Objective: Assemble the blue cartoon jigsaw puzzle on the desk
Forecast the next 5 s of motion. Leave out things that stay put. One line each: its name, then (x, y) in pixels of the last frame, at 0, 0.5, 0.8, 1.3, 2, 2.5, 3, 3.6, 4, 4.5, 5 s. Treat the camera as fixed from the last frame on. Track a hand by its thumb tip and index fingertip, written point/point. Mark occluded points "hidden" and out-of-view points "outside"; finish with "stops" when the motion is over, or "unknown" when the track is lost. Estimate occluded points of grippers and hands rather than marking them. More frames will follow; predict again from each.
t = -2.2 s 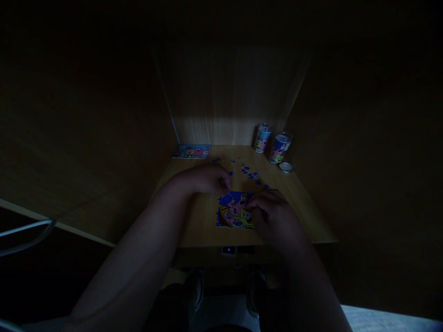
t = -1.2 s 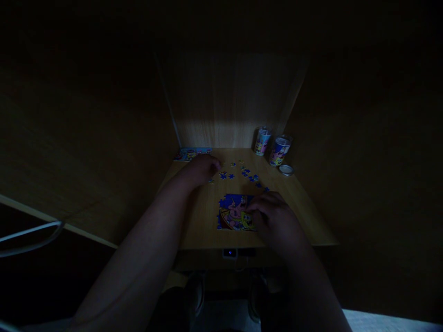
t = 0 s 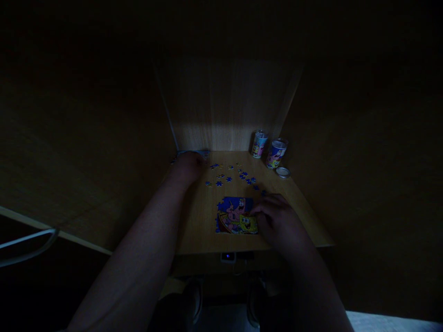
small blue jigsaw piece: (249, 182) hidden hidden hidden hidden (227, 195) (228, 197) (227, 199) (227, 198) hidden hidden
left hand: (206, 164)/(205, 168) (244, 186)/(249, 185) (236, 187)/(235, 186) (226, 184)/(225, 183) (225, 186)/(226, 186) (227, 196)/(229, 193) (228, 200)/(229, 198) (226, 201)/(225, 198) (228, 198)/(227, 195) (214, 168)/(214, 169) (214, 171)/(214, 172)

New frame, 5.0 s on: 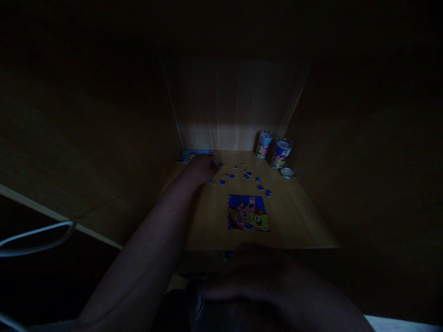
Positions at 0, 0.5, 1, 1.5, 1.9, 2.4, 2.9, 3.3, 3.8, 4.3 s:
left hand: (219, 170)/(219, 171) (234, 195)/(232, 192) (232, 192)/(230, 193) (230, 194)/(232, 195) (230, 199)/(231, 197) (230, 196)/(232, 196) (231, 194)/(230, 196) (231, 194)/(231, 194) (233, 195)/(233, 196) (233, 197)/(234, 196)
right hand: (239, 272)/(213, 268) (254, 210)/(251, 213) (254, 211)/(250, 214) (238, 217)/(233, 211) (240, 216)/(232, 209) (242, 216)/(235, 213) stops

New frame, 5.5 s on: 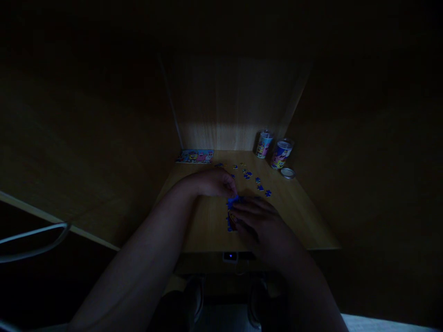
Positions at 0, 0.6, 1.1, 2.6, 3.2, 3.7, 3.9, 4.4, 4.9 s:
blue jigsaw edge section: (233, 198) (233, 199) (232, 197) hidden (224, 189) (224, 189) (224, 189) (224, 189) hidden
small blue jigsaw piece: hidden hidden hidden hidden (222, 179) (222, 179) (222, 179) (225, 179) (239, 198)
left hand: (233, 198)/(235, 199) (233, 197)/(234, 198) (231, 198)/(234, 198) (240, 181)/(249, 182) (201, 154)/(201, 152) unknown
right hand: (238, 223)/(227, 210) (237, 222)/(226, 214) (238, 224)/(227, 212) (253, 208)/(245, 206) (249, 211)/(243, 212) stops

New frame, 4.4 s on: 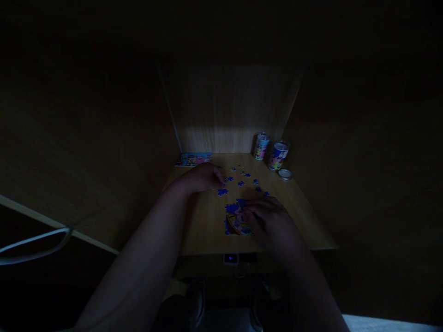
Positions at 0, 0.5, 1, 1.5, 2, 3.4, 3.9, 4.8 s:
blue jigsaw edge section: (222, 192) hidden hidden hidden hidden (225, 191) (231, 199) (235, 201)
small blue jigsaw piece: (223, 182) (236, 201) (235, 201) (236, 200) (235, 199) hidden hidden (229, 188)
left hand: (223, 188)/(221, 187) (234, 201)/(236, 201) (235, 201)/(236, 201) (233, 202)/(236, 200) (233, 201)/(235, 201) (224, 195)/(225, 192) (228, 199)/(231, 197) (219, 194)/(222, 192)

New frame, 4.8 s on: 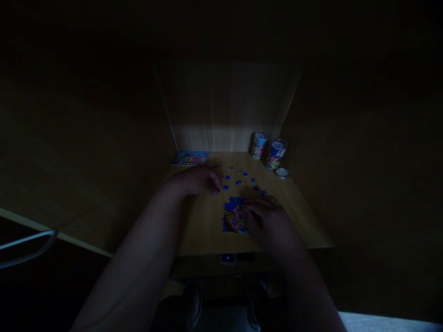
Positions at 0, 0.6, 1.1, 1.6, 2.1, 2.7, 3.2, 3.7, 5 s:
small blue jigsaw piece: (226, 187) hidden hidden (226, 187) (222, 198) (223, 199) (224, 199) (224, 199) hidden
small blue jigsaw piece: (238, 183) (238, 183) (238, 183) (238, 183) (238, 183) (238, 183) (238, 183) (238, 183) (225, 195)
left hand: (216, 194)/(219, 191) (226, 199)/(227, 199) (226, 200)/(227, 197) (224, 187)/(226, 188) (219, 197)/(222, 198) (222, 199)/(223, 199) (222, 199)/(224, 199) (230, 182)/(237, 184) (223, 195)/(224, 194)

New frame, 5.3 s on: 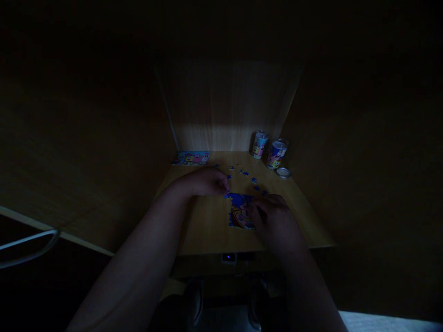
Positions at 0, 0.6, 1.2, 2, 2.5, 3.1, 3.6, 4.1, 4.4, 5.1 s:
small blue jigsaw piece: hidden hidden (217, 166) (222, 179) (224, 185) (223, 191) stops
left hand: (226, 195)/(227, 194) (225, 193)/(226, 192) (223, 170)/(227, 172) (224, 184)/(223, 186) (220, 185)/(225, 185) (220, 195)/(222, 192) (222, 194)/(225, 192) (224, 193)/(226, 194) (214, 169)/(216, 170) (223, 175)/(227, 170)
right hand: (252, 206)/(248, 210) (251, 206)/(248, 211) (263, 205)/(261, 208) (247, 211)/(248, 220) stops

